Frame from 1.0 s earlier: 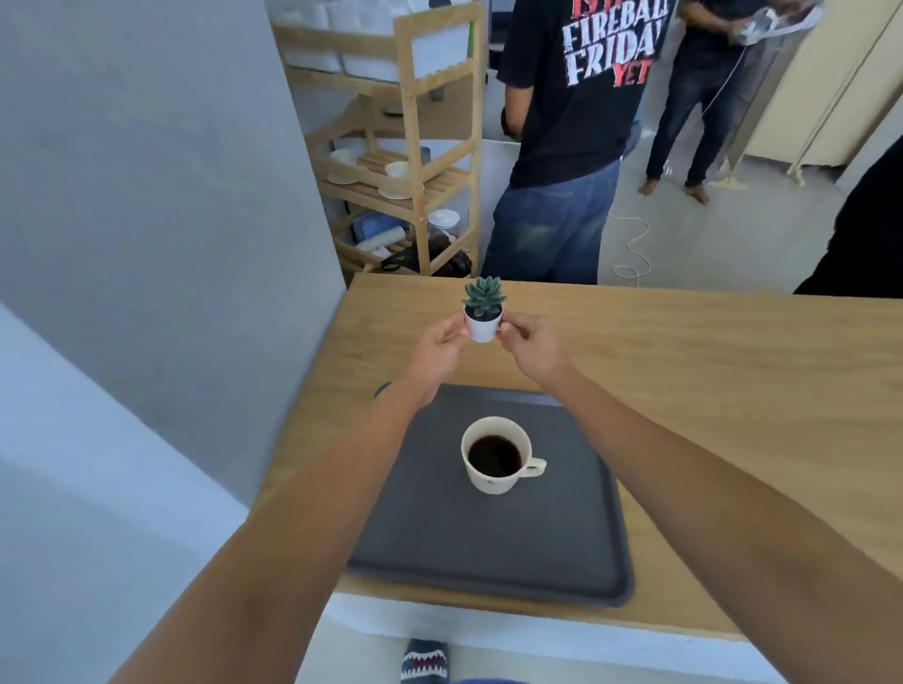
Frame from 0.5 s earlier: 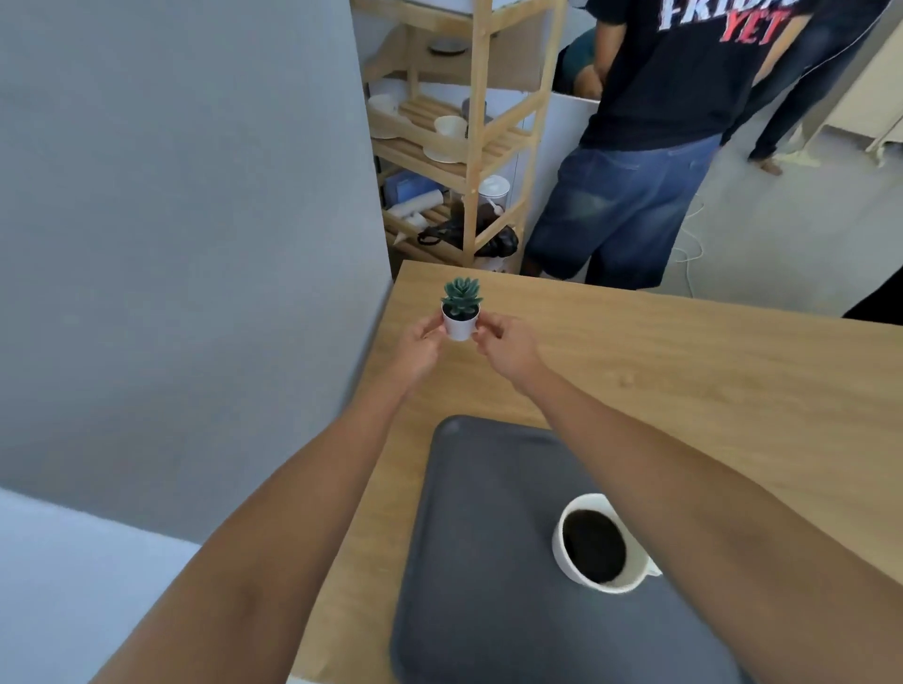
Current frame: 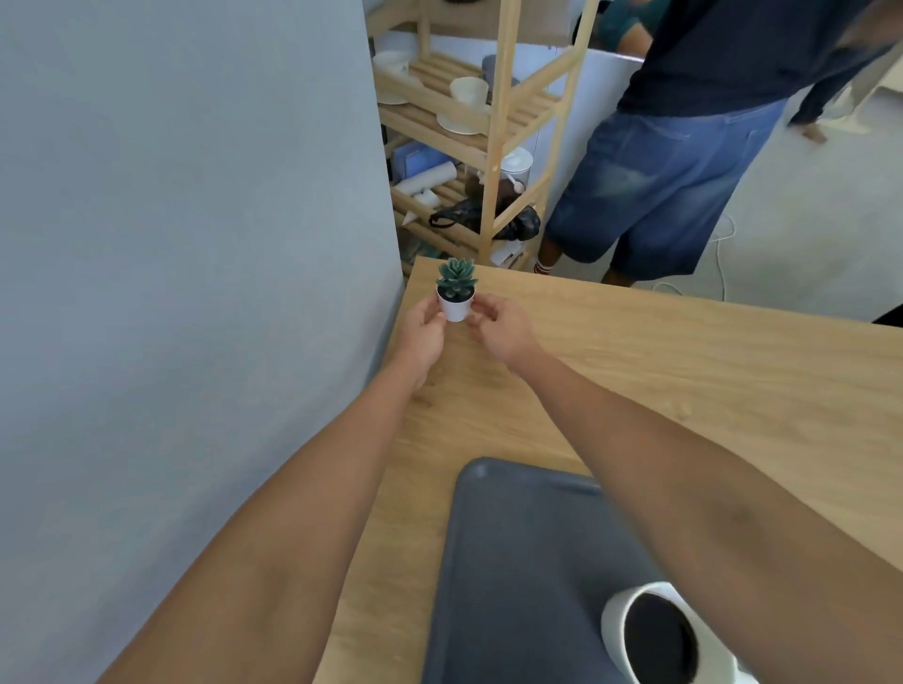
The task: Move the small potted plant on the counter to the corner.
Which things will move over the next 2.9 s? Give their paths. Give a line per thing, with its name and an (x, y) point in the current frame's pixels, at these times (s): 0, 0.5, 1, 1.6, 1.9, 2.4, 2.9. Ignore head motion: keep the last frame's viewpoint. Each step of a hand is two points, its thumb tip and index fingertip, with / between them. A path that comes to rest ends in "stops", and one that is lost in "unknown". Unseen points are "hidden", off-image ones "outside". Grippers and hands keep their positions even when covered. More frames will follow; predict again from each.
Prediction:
small succulent in white pot: (456, 293) (438, 271) stops
left hand: (444, 313)/(442, 290) (428, 299)/(428, 267) (432, 318)/(423, 276) (515, 455)/(503, 406) (541, 594)/(526, 531) (559, 682)/(533, 603) outside/(529, 608)
right hand: (471, 318)/(464, 302) (459, 299)/(451, 274) (506, 316)/(503, 283) (720, 441)/(698, 385) (783, 566)/(759, 516) outside/(765, 626) outside/(757, 638)

